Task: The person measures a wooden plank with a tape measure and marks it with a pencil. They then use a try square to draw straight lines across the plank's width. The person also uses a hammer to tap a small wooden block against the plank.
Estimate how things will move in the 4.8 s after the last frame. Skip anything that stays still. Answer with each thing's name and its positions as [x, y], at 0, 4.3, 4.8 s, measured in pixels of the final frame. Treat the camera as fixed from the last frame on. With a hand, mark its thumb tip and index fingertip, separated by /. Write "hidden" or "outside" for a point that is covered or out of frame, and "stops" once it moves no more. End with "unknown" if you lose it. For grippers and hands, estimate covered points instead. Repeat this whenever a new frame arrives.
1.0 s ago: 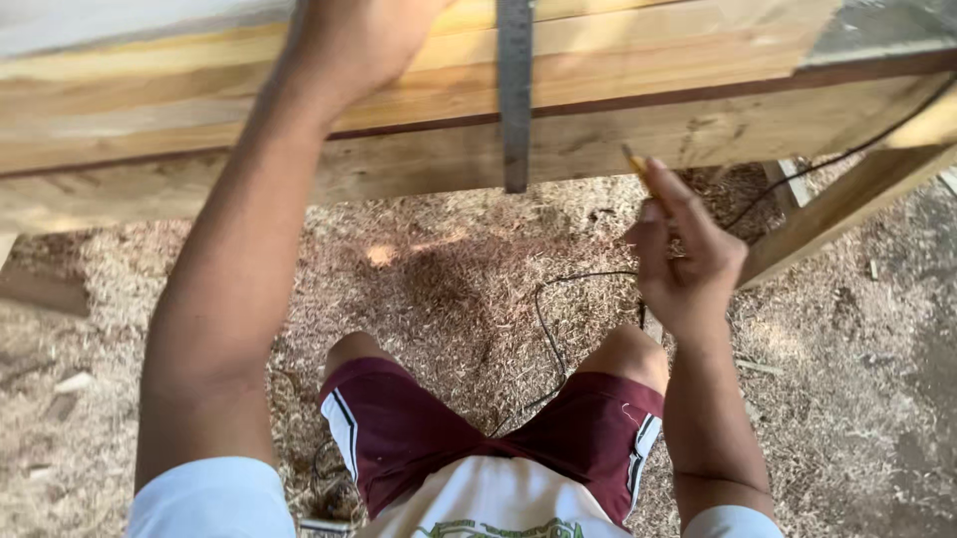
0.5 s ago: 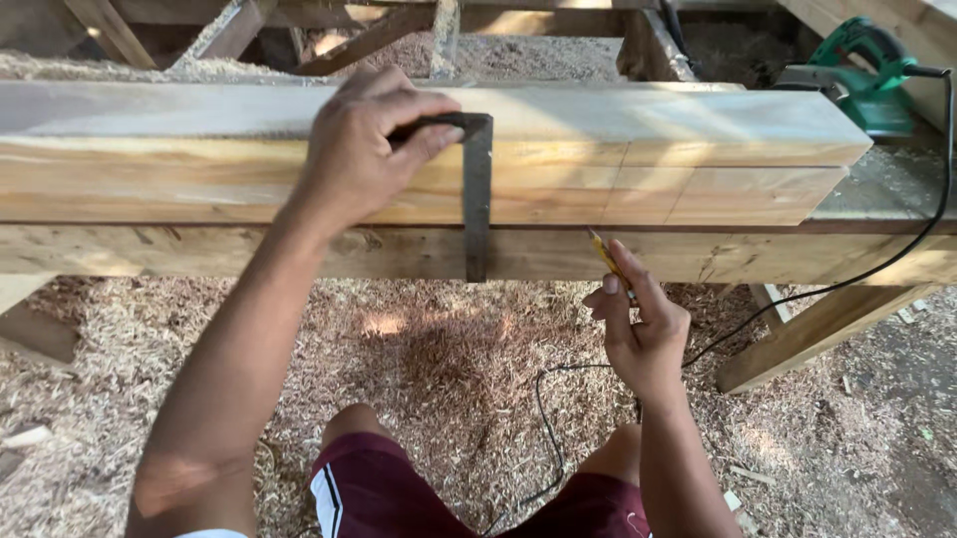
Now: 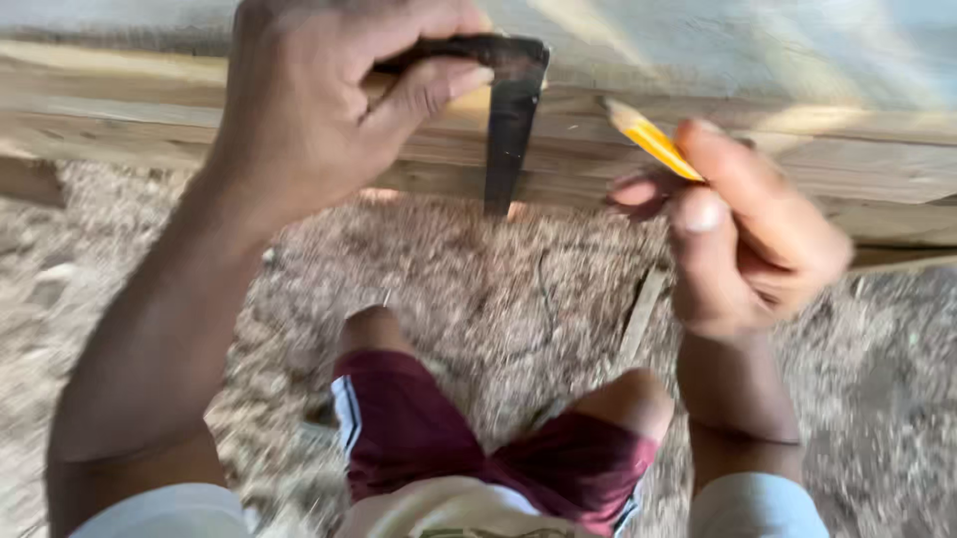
metal try square: [513, 93] hidden [551, 74]
yellow pencil: [665, 149] [604, 132] [746, 35]
right hand: [673, 237]/[661, 203] [615, 132]/[596, 142] [780, 61]/[734, 53]

